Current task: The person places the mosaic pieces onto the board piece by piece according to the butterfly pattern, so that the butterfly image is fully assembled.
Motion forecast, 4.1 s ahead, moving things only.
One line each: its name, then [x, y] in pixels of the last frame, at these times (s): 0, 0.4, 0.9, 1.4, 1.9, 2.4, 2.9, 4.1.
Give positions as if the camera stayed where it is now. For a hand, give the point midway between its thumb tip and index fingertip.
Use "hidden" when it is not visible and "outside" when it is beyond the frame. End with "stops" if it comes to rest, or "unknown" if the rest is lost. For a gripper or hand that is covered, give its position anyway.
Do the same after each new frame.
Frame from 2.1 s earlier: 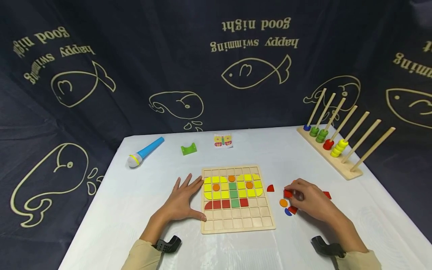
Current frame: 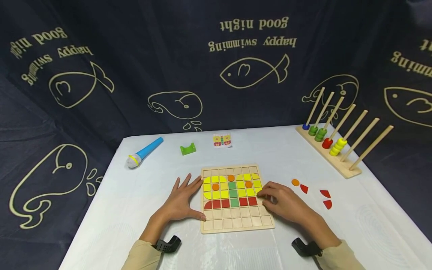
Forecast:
red quarter-circle tile: [270, 187] [270, 187] [270, 187] [270, 188] [273, 191] [265, 196] [261, 201] [263, 199]
right hand: [261, 201] [276, 196] [285, 192] [271, 191] [271, 193] [262, 198] [258, 204] [290, 199]

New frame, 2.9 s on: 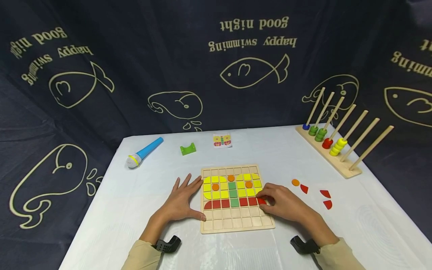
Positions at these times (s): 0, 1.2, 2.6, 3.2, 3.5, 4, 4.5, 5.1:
red quarter-circle tile: [292, 209] [292, 209] [287, 197] [256, 200] [245, 203] [227, 208] [214, 212] [210, 214]
right hand: [258, 204] [290, 199] [286, 200] [255, 202] [245, 205] [227, 209] [213, 214] [209, 217]

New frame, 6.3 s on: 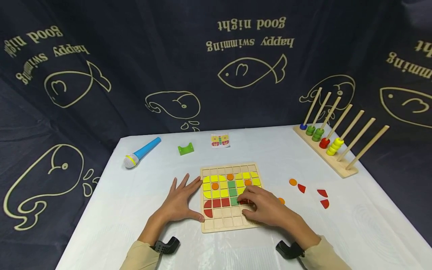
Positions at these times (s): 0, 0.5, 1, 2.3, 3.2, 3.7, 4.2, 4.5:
orange round tile: [281, 200] [281, 199] [280, 198] [230, 207] [218, 213] stops
right hand: [241, 208] [269, 202] [279, 201] [227, 209] [218, 215] [241, 206] [279, 194] [295, 191]

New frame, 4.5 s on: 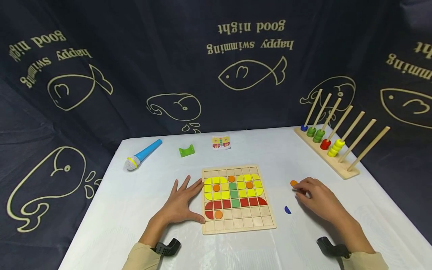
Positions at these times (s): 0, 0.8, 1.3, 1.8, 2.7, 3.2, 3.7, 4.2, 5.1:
red quarter-circle tile: hidden [302, 191] [298, 193] [296, 194] [261, 197] [245, 204] [233, 210] [227, 214] [227, 213]
right hand: [297, 193] [305, 192] [303, 196] [297, 197] [260, 200] [244, 207] [232, 213] [227, 215] [262, 196]

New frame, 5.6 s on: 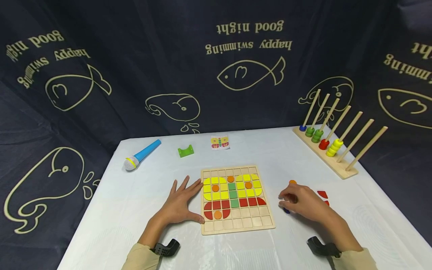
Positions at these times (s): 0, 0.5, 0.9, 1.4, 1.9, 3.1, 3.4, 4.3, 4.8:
blue semicircle tile: [286, 210] [285, 207] [275, 204] [257, 207] [242, 211] [236, 210] stops
right hand: [282, 203] [288, 211] [276, 208] [258, 211] [244, 215] [258, 204] [275, 193] [316, 194] [315, 197]

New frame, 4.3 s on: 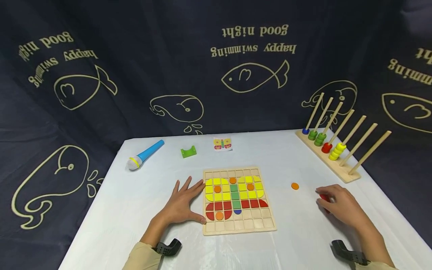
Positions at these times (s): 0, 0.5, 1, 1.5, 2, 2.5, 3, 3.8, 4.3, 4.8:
red quarter-circle tile: [325, 198] [317, 198] [297, 196] [274, 200] [255, 209] [248, 213] stops
orange round tile: [295, 186] [295, 186] [295, 186] [295, 186] [295, 186] [295, 186] [295, 186] hidden hidden [285, 196]
right hand: [318, 197] [317, 200] [296, 199] [273, 203] [254, 212] [247, 216] [248, 217] [284, 201] [294, 194] [283, 198]

